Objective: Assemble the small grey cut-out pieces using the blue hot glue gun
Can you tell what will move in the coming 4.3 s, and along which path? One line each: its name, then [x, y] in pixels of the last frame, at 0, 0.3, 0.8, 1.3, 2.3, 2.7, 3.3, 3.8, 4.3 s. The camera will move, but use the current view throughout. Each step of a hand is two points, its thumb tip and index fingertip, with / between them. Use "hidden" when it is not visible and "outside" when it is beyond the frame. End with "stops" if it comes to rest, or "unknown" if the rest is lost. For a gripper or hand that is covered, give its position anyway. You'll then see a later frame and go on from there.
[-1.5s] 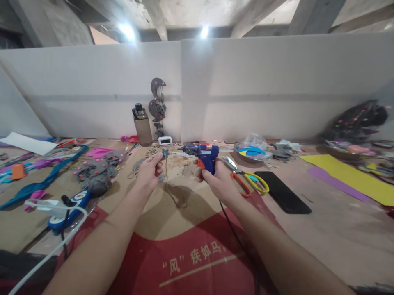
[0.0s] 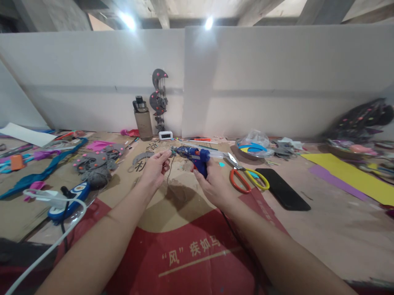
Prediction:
blue hot glue gun: [197, 156] [196, 157] [197, 157] [197, 158] [202, 167] [213, 171] stops
small grey star cut-out with yarn: [173, 152] [173, 152] [173, 152] [173, 152] [174, 152] [178, 155] [179, 156] [181, 156] [184, 157]
left hand: [172, 152]/[170, 153] [173, 152]/[170, 153] [173, 152]/[170, 154] [172, 152]/[170, 153] [173, 153]/[170, 154] [176, 156]/[174, 154] [178, 157]/[177, 154] [181, 158]/[179, 156] [184, 160]/[182, 158]
right hand: [197, 169]/[196, 163] [196, 170]/[194, 163] [195, 169]/[195, 163] [195, 169]/[194, 160] [207, 169]/[213, 170] [179, 164]/[187, 156] [182, 159]/[186, 157] [184, 161]/[185, 162] [187, 160]/[186, 164]

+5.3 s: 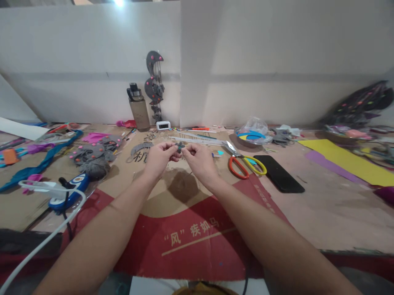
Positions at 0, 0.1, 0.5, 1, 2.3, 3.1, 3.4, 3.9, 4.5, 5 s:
blue hot glue gun: [212, 156] [212, 156] [212, 156] [212, 156] [212, 156] [212, 156] [212, 156] [212, 156] [212, 156] [201, 157]
small grey star cut-out with yarn: [180, 147] [180, 148] [180, 149] [183, 150] [182, 155] [183, 154] [181, 155] [157, 140] [149, 135] [161, 134]
left hand: [180, 146]/[177, 147] [180, 147]/[178, 147] [180, 148]/[179, 151] [184, 150]/[183, 152] [181, 154]/[182, 153] [183, 156]/[182, 156] [181, 157]/[180, 158] [156, 141]/[156, 144] [150, 134]/[149, 136] [162, 136]/[159, 139]
right hand: [184, 149]/[185, 156] [184, 149]/[185, 156] [184, 148]/[186, 155] [186, 149]/[185, 152] [183, 155]/[185, 157] [186, 151]/[185, 154] [184, 153]/[183, 155] [182, 150]/[179, 155] [177, 180]/[179, 187] [203, 157]/[209, 158]

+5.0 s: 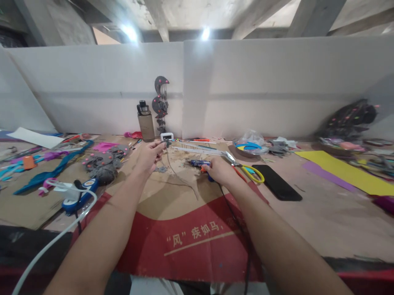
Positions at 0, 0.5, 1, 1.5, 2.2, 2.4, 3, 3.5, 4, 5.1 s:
blue hot glue gun: [203, 165] [204, 157] [200, 148] [196, 150] [195, 151] [195, 151] [195, 151] [194, 152] [194, 152] [194, 164]
small grey star cut-out with yarn: [167, 143] [173, 148] [172, 147] [173, 147] [175, 148] [175, 148] [174, 147] [174, 147] [175, 147] [185, 153]
left hand: [168, 145]/[165, 147] [174, 148]/[171, 152] [173, 148]/[171, 153] [173, 149]/[170, 153] [176, 151]/[174, 153] [176, 151]/[174, 152] [176, 150]/[173, 152] [176, 150]/[173, 152] [176, 150]/[174, 152] [185, 156]/[182, 156]
right hand: [204, 165]/[210, 167] [205, 164]/[206, 164] [196, 159]/[193, 152] [193, 161]/[192, 152] [193, 161]/[193, 154] [194, 162]/[193, 154] [193, 162]/[193, 155] [193, 162]/[193, 155] [193, 162]/[192, 155] [195, 157]/[199, 157]

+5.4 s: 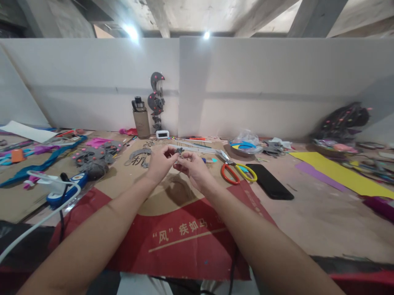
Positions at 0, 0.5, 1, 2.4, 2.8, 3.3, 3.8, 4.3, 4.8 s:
small grey star cut-out with yarn: [180, 151] [182, 153] [183, 154] [181, 154] [182, 155] [183, 157] stops
left hand: [178, 154]/[177, 153] [183, 156]/[180, 156] [185, 155]/[181, 156] [183, 155]/[180, 157] [181, 156]/[180, 158] [182, 156]/[182, 157] [180, 160]/[179, 161] stops
right hand: [178, 159]/[185, 155] [187, 153]/[187, 154] [188, 153]/[186, 158] [185, 155]/[187, 159] stops

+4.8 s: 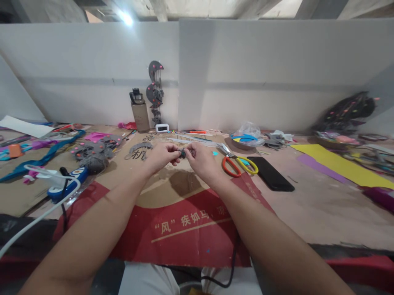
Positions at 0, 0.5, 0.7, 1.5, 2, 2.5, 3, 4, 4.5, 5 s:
blue hot glue gun: hidden hidden hidden hidden [192, 156] [192, 156] [192, 156] [191, 155] [196, 142] [189, 137]
small grey star cut-out with yarn: [183, 153] [183, 153] [184, 153] [143, 129] [134, 130] [130, 131] [161, 132] [154, 129] [158, 133] [161, 132]
left hand: [183, 153]/[182, 155] [184, 153]/[183, 154] [183, 154]/[182, 155] [142, 129]/[140, 130] [132, 130]/[133, 130] [128, 131]/[128, 131] [159, 133]/[161, 132] [153, 130]/[152, 130] [158, 132]/[156, 134] [161, 134]/[158, 136]
right hand: [187, 149]/[186, 153] [188, 148]/[188, 150] [187, 149]/[187, 151] [179, 153]/[178, 159] [189, 150]/[189, 156] [181, 203]/[183, 208] [172, 153]/[177, 149] [192, 147]/[195, 144] [197, 153]/[198, 150] [187, 149]/[185, 140]

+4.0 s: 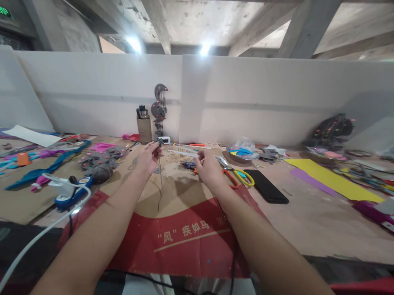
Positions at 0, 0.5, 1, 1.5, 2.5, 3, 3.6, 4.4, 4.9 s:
blue hot glue gun: [193, 166] [197, 154] [192, 150] [189, 152] [189, 152] [194, 165] [185, 168] stops
small grey star cut-out with yarn: [160, 143] [163, 146] [166, 145] [168, 146] [168, 146] [170, 147] [182, 156] stops
left hand: [159, 143]/[158, 143] [164, 145]/[162, 147] [166, 147]/[163, 148] [169, 147]/[167, 149] [168, 147]/[166, 148] [171, 150]/[168, 150] [182, 158]/[179, 156] [186, 159]/[185, 157] [185, 158]/[183, 160]
right hand: [194, 159]/[196, 157] [198, 165]/[199, 162] [189, 161]/[188, 153] [188, 163]/[186, 156] [188, 163]/[187, 156] [197, 170]/[199, 169] [184, 160]/[188, 156] [188, 158]/[185, 162] [186, 159]/[184, 164]

